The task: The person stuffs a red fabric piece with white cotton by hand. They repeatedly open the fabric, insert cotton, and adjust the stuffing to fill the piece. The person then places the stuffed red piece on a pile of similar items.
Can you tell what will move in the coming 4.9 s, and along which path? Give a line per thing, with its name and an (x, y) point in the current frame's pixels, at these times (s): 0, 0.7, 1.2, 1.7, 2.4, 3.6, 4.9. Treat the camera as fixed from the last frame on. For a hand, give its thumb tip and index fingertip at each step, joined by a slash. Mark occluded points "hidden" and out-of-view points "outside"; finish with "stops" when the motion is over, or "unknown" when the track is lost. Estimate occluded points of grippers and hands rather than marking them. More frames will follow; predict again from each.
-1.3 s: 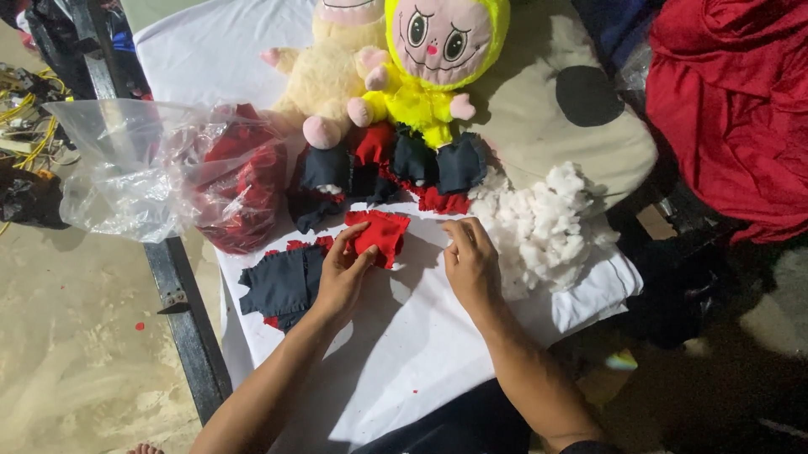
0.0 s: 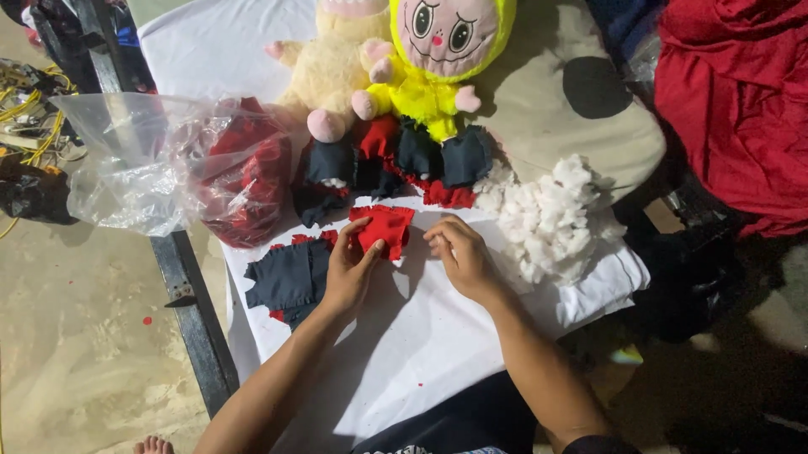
red fabric pouch: (383, 231) (386, 232) (400, 240) (407, 245) (387, 229) (371, 178) (398, 127)
left hand: (386, 243)/(374, 217) (392, 254)/(372, 221) (404, 267)/(385, 228) (411, 276)/(403, 237) (394, 259)/(382, 221) (368, 209)/(373, 175) (341, 235)/(351, 216)
right hand: (439, 234)/(425, 239) (426, 240)/(428, 241) (424, 249)/(425, 242) (429, 250)/(422, 235) (440, 252)/(436, 238) (442, 256)/(442, 248) (440, 253)/(441, 246)

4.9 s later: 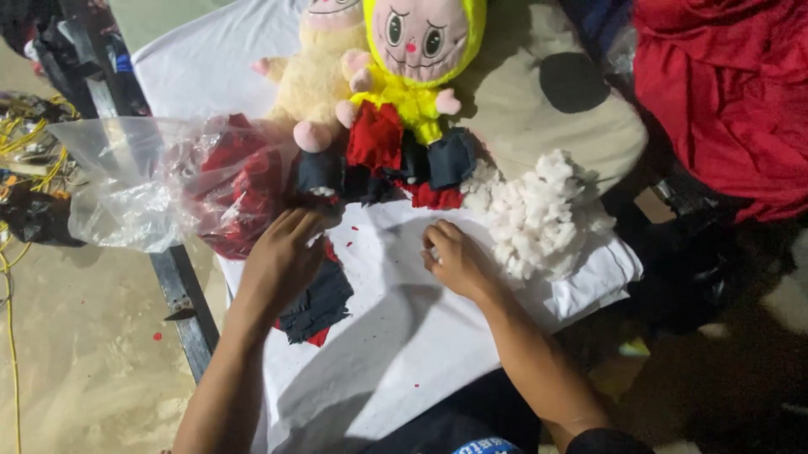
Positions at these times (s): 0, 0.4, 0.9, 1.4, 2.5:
dark navy fabric piece: hidden (284, 273) (250, 261) (383, 239) (386, 242)
small white cotton tuft: (434, 253) (435, 254) (433, 251) hidden (427, 271)
left hand: (324, 244)/(332, 225) (274, 301)/(284, 276) (224, 267)/(230, 264) (389, 245)/(382, 233) (396, 253)/(378, 239)
right hand: (428, 255)/(429, 247) (423, 273)/(424, 242) (420, 271)/(423, 241) (430, 243)/(418, 236) (435, 238)/(426, 248)

